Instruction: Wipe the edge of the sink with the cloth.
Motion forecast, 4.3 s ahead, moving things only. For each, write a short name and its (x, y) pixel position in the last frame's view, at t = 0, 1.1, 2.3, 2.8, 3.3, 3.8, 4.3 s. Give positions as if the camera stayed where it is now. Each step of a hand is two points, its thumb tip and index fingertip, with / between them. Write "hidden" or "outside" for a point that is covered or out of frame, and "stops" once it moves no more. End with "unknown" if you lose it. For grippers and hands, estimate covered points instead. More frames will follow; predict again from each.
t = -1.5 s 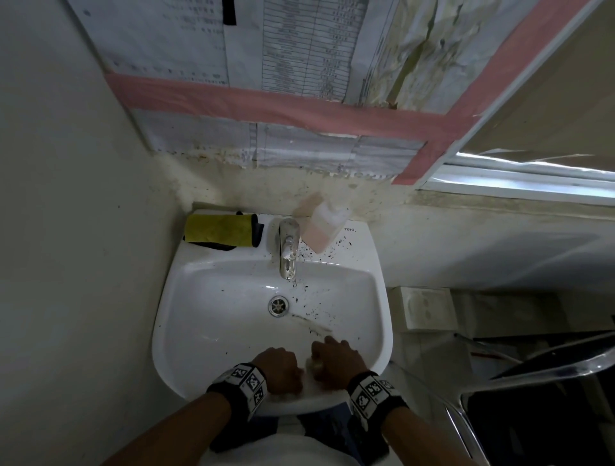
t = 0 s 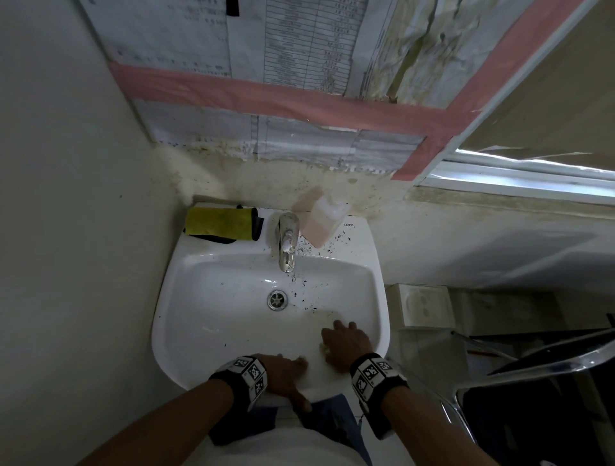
yellow sponge: (329, 352) (344, 337) (356, 342) (350, 326) (349, 315) (349, 332) (346, 310)
left hand: (311, 405)/(303, 354) (311, 401)/(305, 354) (311, 401)/(304, 357) (312, 399)/(302, 355) (312, 399)/(303, 355) (332, 403)/(305, 353) (335, 400)/(304, 354)
right hand: (329, 348)/(329, 337) (341, 333)/(340, 327) (349, 334)/(346, 330) (347, 325)/(343, 318) (353, 322)/(340, 316) (359, 336)/(340, 328) (359, 316)/(337, 310)

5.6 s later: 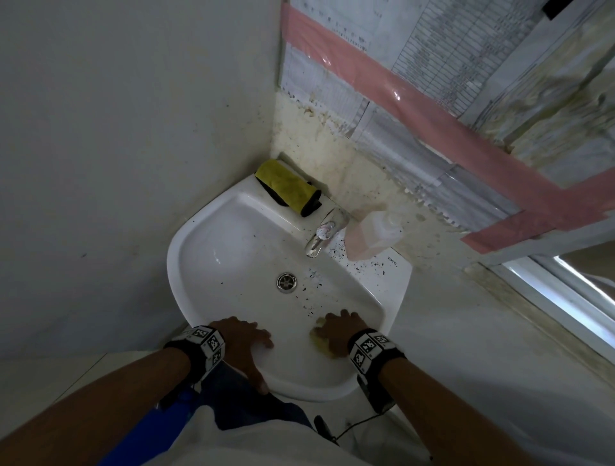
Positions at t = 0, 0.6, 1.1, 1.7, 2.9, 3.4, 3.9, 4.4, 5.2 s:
yellow sponge: (323, 339) (318, 335) (321, 316) (317, 306) (304, 291) (301, 295) (297, 292) (301, 297) (302, 323)
right hand: (335, 339)/(321, 326) (329, 334)/(317, 318) (324, 317)/(321, 308) (317, 307)/(323, 302) (309, 297)/(307, 290) (306, 299)/(299, 290) (299, 296)/(292, 288) (306, 299)/(300, 290) (307, 320)/(304, 311)

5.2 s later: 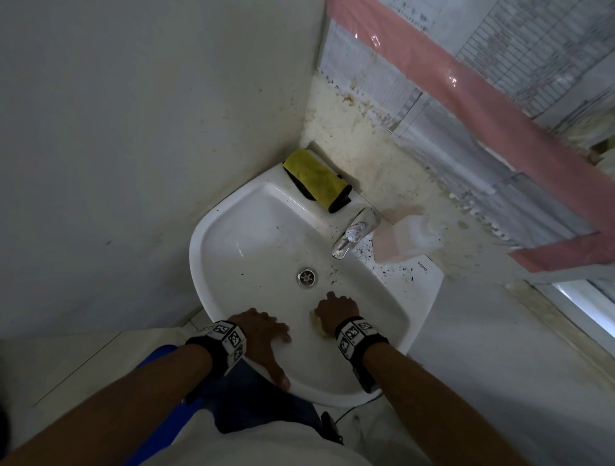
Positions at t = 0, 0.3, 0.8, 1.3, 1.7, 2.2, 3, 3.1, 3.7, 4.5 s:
yellow sponge: (320, 321) (319, 319) (318, 289) (335, 304) (371, 335) (367, 344) (368, 316) (362, 325) (358, 322) (348, 318)
right hand: (326, 319)/(323, 309) (322, 315)/(319, 306) (320, 296)/(316, 287) (342, 312)/(329, 294) (382, 344)/(369, 328) (374, 344)/(369, 336) (374, 322)/(369, 314) (372, 326)/(367, 319) (369, 326)/(360, 312) (360, 325)/(350, 308)

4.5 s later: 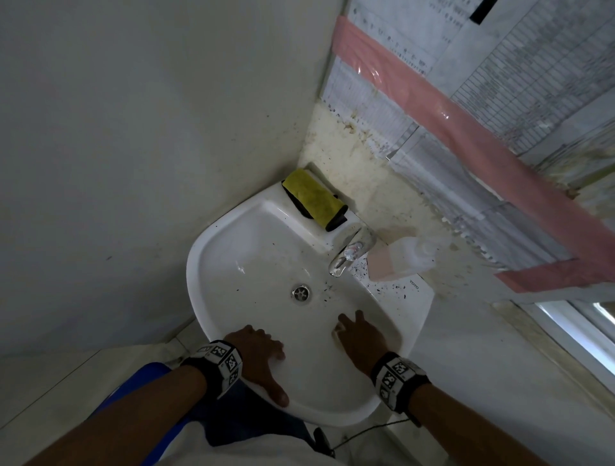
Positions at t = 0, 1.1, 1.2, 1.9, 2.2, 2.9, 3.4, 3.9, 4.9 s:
yellow sponge: (342, 336) (340, 319) (335, 330) (330, 311) (334, 310) (329, 315) (306, 314) (319, 318) (342, 305)
left hand: (292, 404)/(289, 353) (290, 405)/(291, 325) (287, 402)/(289, 327) (290, 404)/(288, 337) (285, 401)/(286, 339) stops
right hand: (354, 343)/(344, 325) (347, 331)/(343, 317) (346, 338)/(339, 321) (340, 324)/(334, 308) (341, 313)/(336, 298) (333, 321)/(328, 308) (322, 320)/(310, 302) (326, 322)/(317, 308) (335, 338)/(336, 318)

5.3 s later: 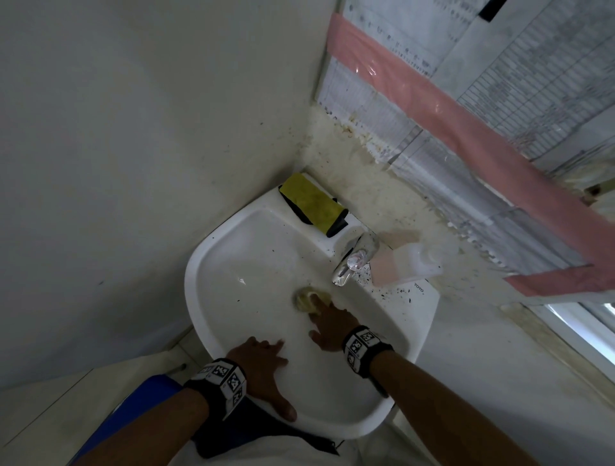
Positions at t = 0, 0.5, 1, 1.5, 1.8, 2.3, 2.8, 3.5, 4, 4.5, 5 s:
yellow sponge: (312, 301) (330, 301) (321, 291) (337, 309) (310, 286) (282, 288) (314, 299) (317, 294) (308, 300) (314, 296) (312, 306)
right hand: (313, 333)/(315, 315) (320, 325)/(323, 311) (312, 315)/(316, 290) (328, 331)/(329, 314) (304, 313)/(304, 290) (279, 317)/(281, 299) (300, 319)/(310, 298) (305, 316)/(313, 302) (299, 328)/(311, 315) (302, 319)/(309, 298) (303, 325)/(313, 303)

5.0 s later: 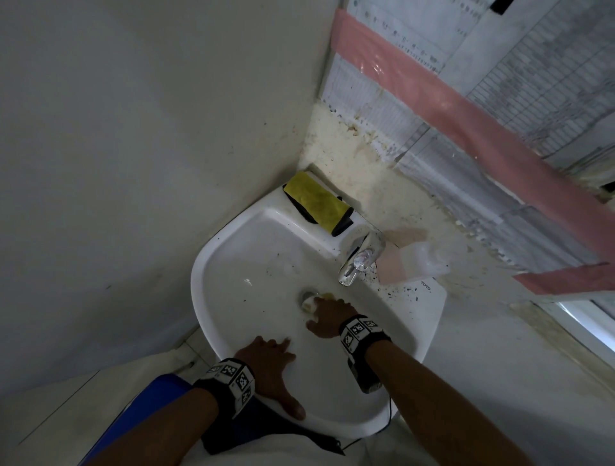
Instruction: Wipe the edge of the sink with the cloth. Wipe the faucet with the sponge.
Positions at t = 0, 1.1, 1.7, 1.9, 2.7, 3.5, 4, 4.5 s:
yellow sponge: (318, 305) (354, 375) (338, 298) (332, 294) (330, 296) (335, 299) (320, 311) (312, 317)
left hand: (301, 413)/(298, 347) (313, 372)/(298, 340) (349, 254)/(347, 268) (357, 250)/(351, 272) (371, 251)/(360, 273) (360, 263)/(344, 277) (324, 302)/(316, 298) (318, 317)/(298, 299)
right hand: (309, 324)/(319, 302) (361, 383)/(360, 371) (343, 289)/(336, 295) (339, 287)/(331, 287) (332, 287)/(323, 285) (328, 288)/(325, 284) (330, 310)/(321, 304) (437, 275)/(448, 281)

